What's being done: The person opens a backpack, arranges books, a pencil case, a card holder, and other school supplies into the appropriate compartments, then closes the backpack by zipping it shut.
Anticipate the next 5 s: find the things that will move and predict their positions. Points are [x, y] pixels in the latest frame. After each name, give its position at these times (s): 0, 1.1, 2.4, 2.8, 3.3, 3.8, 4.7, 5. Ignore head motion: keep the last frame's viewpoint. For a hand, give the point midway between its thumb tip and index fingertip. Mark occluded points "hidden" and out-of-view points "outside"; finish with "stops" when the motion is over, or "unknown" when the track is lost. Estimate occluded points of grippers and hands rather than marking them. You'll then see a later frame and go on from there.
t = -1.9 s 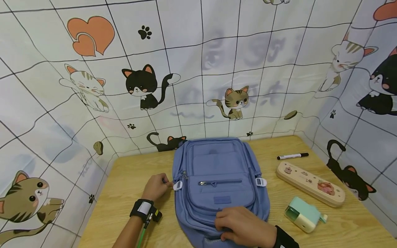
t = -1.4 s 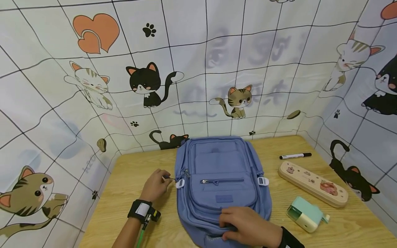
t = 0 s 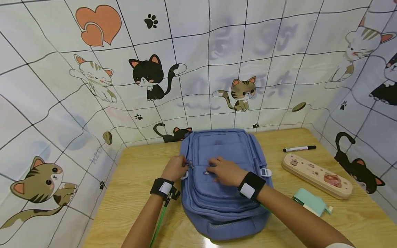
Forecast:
left hand: [189, 165] [190, 193] [197, 182] [197, 182] [196, 185] [197, 190] stops
right hand: [213, 175] [215, 173] [201, 198] [204, 201] [206, 198] [200, 202] [200, 199] [198, 194]

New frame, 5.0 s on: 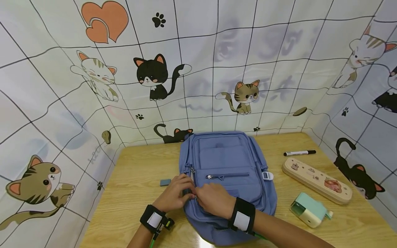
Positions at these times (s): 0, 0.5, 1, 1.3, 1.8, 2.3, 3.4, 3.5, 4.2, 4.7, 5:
left hand: [198, 196] [197, 192] [191, 190] [190, 191] [200, 194] [230, 209] [228, 202] [228, 202] [225, 198] [224, 198] [224, 202]
right hand: [200, 197] [200, 203] [215, 219] [233, 218] [252, 215] [256, 211] [271, 181] [270, 179] [267, 179] [269, 184] [267, 178]

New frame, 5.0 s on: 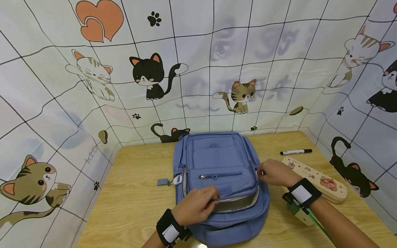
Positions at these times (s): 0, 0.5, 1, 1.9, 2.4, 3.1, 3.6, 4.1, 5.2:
small blue eraser: [163, 182] [163, 182] [163, 182] [163, 182] [167, 167] [213, 185] stops
mint green pencil sharpener: [304, 215] [304, 215] [304, 215] [304, 215] [304, 215] [304, 215] [304, 215] [304, 215] [308, 225]
left hand: [220, 201] [220, 184] [203, 172] [165, 181] [172, 172] [217, 187] [215, 185] unknown
right hand: [263, 177] [254, 177] [232, 176] [235, 164] [236, 164] [236, 163] [236, 163] [238, 168] [241, 173]

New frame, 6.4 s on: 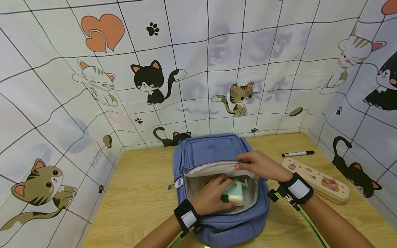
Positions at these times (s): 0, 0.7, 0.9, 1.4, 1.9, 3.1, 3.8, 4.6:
mint green pencil sharpener: [233, 193] [238, 185] [238, 184] [244, 182] [242, 186] stops
beige pencil case: [316, 179] [316, 179] [316, 179] [316, 179] [316, 179] hidden [291, 165] [205, 179]
left hand: [239, 196] [238, 192] [240, 202] [243, 196] [220, 186] [207, 167] [210, 156] [211, 160]

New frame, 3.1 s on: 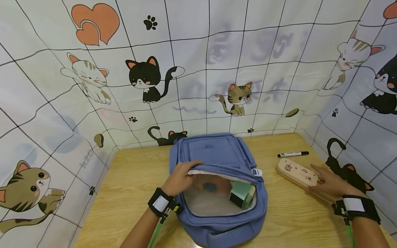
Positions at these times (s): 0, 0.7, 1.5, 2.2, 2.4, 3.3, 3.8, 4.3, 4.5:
beige pencil case: hidden [293, 168] [205, 182] [208, 183] [206, 184] hidden hidden hidden hidden
left hand: [205, 169] [208, 158] [209, 162] [208, 165] [209, 166] [203, 188] [221, 178] [241, 197] unknown

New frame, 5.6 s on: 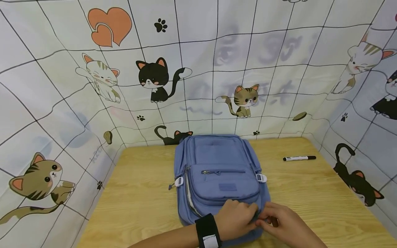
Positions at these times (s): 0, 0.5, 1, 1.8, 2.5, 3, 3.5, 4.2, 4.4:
left hand: [258, 221] [256, 219] [236, 218] [208, 215] [189, 199] [182, 180] [182, 164] [191, 165] [192, 169]
right hand: [261, 224] [258, 213] [256, 211] [227, 214] [229, 211] [229, 213] [229, 214] [229, 205] [230, 188]

